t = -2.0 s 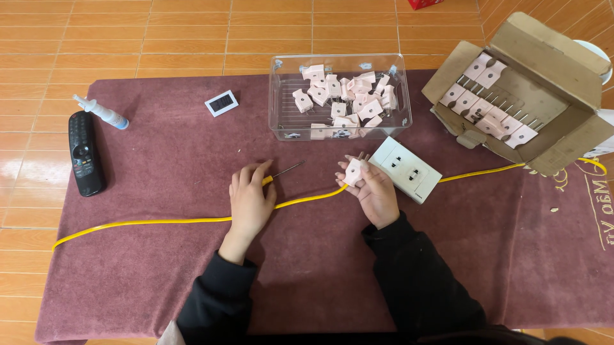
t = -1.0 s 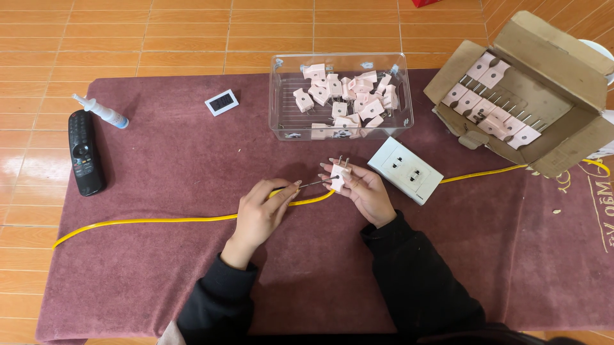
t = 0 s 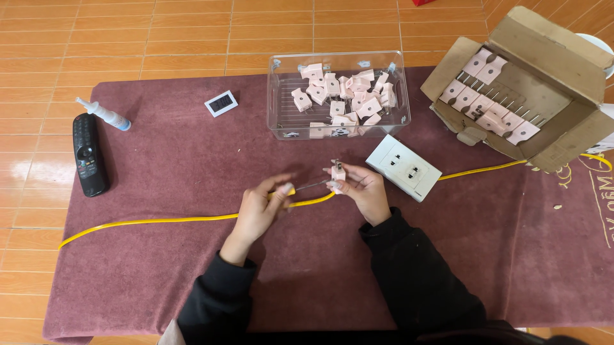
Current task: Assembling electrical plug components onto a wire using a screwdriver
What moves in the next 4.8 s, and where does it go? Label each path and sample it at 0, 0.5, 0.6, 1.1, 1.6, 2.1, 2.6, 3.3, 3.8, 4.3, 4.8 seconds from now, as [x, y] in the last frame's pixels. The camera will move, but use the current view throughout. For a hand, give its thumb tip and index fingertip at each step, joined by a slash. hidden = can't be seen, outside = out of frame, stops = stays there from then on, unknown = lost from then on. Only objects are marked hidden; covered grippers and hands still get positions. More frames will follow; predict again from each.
left hand: [289, 188]/[292, 178] [292, 194]/[295, 171] [288, 192]/[293, 181] [282, 184]/[290, 188] [280, 183]/[289, 192] [295, 195]/[291, 169] [290, 193]/[292, 174] [293, 195]/[291, 176] [290, 194]/[291, 176] [288, 191]/[293, 183] [282, 186]/[289, 189]

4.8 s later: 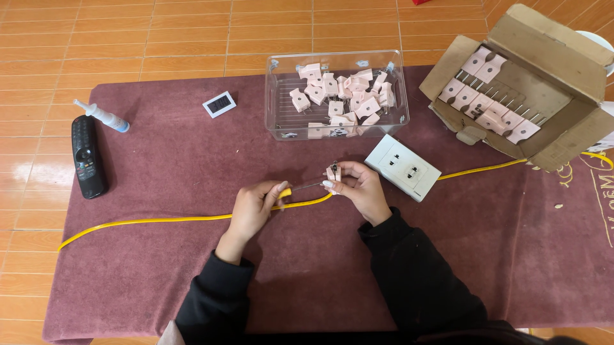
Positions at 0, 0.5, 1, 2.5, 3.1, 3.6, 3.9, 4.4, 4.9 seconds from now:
yellow and blue screwdriver: [290, 191] [295, 197] [311, 221] [289, 191] [292, 188] [292, 188] [292, 188] [295, 194] [303, 215]
pink plug casing half: [330, 174] [342, 175] [343, 170] [326, 172] stops
pink plug casing half: [339, 173] [354, 175] [354, 168] [341, 155] stops
left hand: [282, 186]/[289, 188] [297, 205]/[297, 191] [308, 218]/[313, 212] [290, 196]/[290, 186] [288, 193]/[295, 186] [288, 193]/[294, 183] [291, 196]/[293, 179] [299, 207]/[297, 192] [299, 216]/[297, 210]
right hand: [328, 184]/[334, 165] [334, 182]/[339, 164] [346, 167]/[345, 155] [339, 179]/[339, 171] stops

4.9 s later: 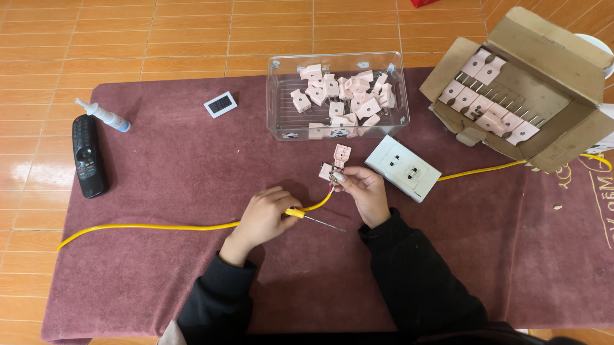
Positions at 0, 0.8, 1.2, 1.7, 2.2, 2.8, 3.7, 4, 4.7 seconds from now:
yellow and blue screwdriver: [303, 215] [305, 220] [305, 224] [296, 195] [293, 191] [294, 188] [291, 192] [292, 191] [297, 211]
left hand: [300, 215]/[297, 209] [299, 217]/[300, 212] [301, 219]/[302, 215] [295, 202]/[296, 191] [290, 194]/[293, 188] [287, 191]/[297, 181] [280, 184]/[286, 197] [283, 188]/[291, 192] [297, 208]/[295, 204]

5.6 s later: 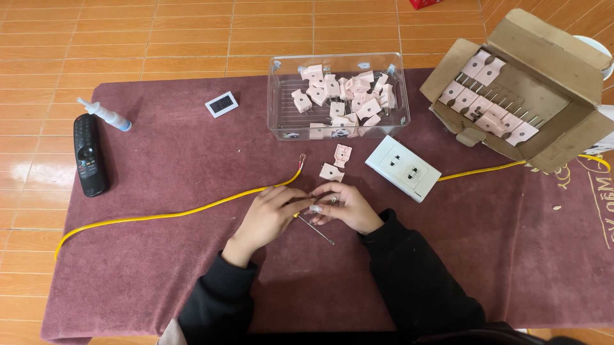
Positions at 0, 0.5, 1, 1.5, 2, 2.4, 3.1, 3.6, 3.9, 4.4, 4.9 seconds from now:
yellow and blue screwdriver: [299, 217] [296, 205] [292, 202] [294, 203] stops
pink plug casing half: [331, 172] [331, 172] [331, 172] [329, 176] [329, 178] [327, 182] [330, 178] [333, 183] [327, 189] [324, 200] [324, 204]
metal plug pin: [315, 199] [307, 197] [302, 193] [304, 195] [305, 195] [305, 194] [305, 194] [306, 194] [308, 196] [307, 202] [306, 203]
left hand: [298, 203]/[310, 203] [295, 199]/[299, 197] [287, 194]/[297, 191] [289, 196]/[299, 193] [291, 196]/[297, 195] [291, 197]/[299, 194] [292, 197]/[299, 194] [292, 198]/[300, 195] [295, 200]/[301, 197] [298, 203]/[302, 200] [300, 203]/[303, 201]
right hand: [316, 209]/[312, 193] [318, 198]/[314, 183] [328, 184]/[324, 172] [328, 187]/[330, 178] [320, 190]/[329, 167] [320, 192]/[321, 169] [337, 178]/[326, 164] [326, 192]/[328, 175] [324, 195]/[321, 186] [318, 204]/[314, 198] [316, 203]/[311, 202]

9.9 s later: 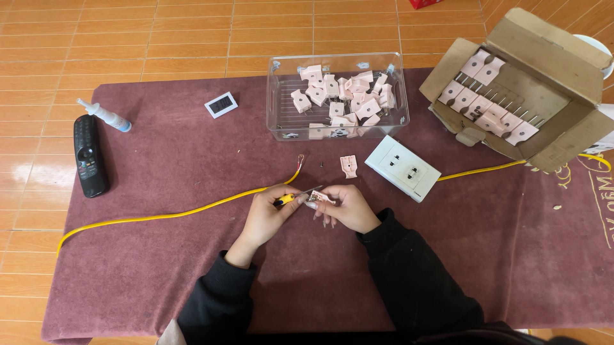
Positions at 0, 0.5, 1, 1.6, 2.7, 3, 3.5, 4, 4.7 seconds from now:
yellow and blue screwdriver: [293, 196] [293, 194] [295, 197] [298, 197] [298, 180] [302, 185] [303, 189] stops
pink plug casing half: [320, 198] [320, 196] [316, 204] [316, 207] [332, 180] stops
metal plug pin: [310, 197] [309, 198] hidden hidden [331, 171] stops
left hand: [303, 199]/[305, 198] [301, 198]/[303, 197] [304, 200]/[305, 199] [306, 203]/[306, 201] [293, 193]/[293, 177] [297, 197]/[298, 185] [297, 198]/[300, 189] stops
right hand: [316, 206]/[315, 202] [315, 205]/[313, 195] [314, 205]/[311, 202] [314, 210]/[310, 208] [332, 183]/[330, 176] stops

